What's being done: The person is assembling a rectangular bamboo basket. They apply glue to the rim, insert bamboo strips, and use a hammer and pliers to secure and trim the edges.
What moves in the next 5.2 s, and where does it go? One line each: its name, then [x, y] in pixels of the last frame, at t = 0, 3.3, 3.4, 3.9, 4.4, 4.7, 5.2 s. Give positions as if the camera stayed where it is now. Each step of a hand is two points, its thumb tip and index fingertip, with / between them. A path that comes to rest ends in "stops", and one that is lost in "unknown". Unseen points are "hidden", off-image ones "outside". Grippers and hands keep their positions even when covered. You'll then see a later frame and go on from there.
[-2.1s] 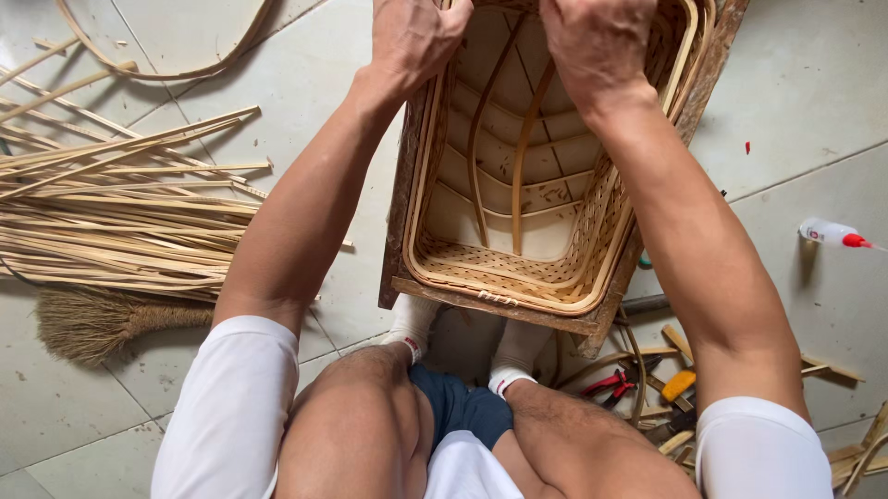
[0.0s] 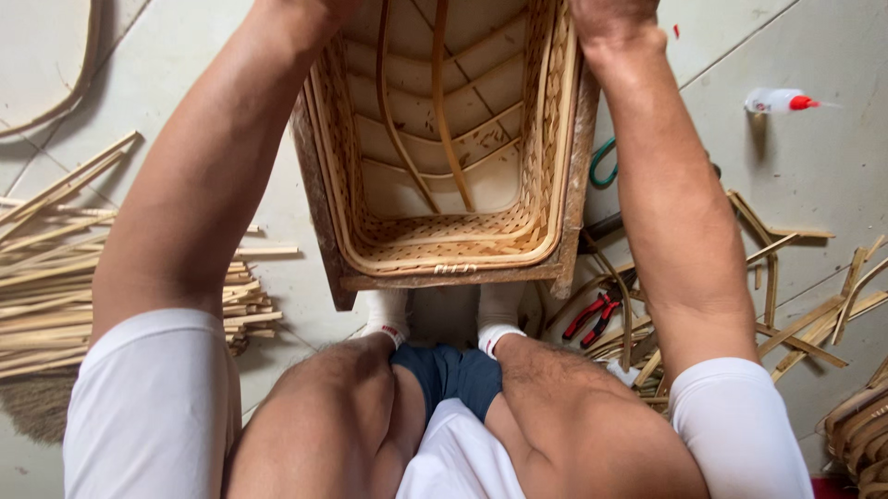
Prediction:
yellow-handled cutting pliers: [683, 312] [683, 312] [683, 312] [683, 312] [683, 312] [683, 312] [688, 283]

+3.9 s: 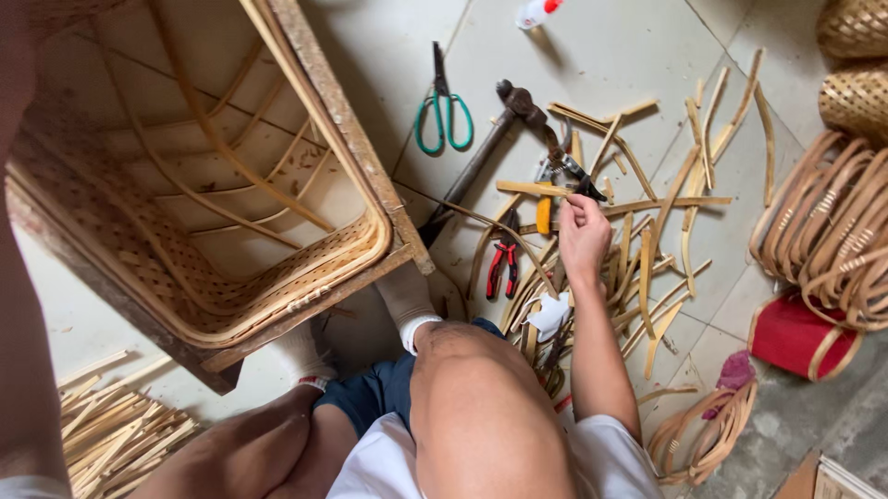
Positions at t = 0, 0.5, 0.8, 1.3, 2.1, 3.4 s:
yellow-handled cutting pliers: [548, 193] [548, 193] [548, 193] [544, 169] [548, 188] [48, 67]
right hand: [564, 205]/[568, 197] [571, 229]/[577, 226] [599, 186]/[620, 171] [531, 188]/[575, 160] [559, 170]/[595, 154] [132, 98]/[158, 95]

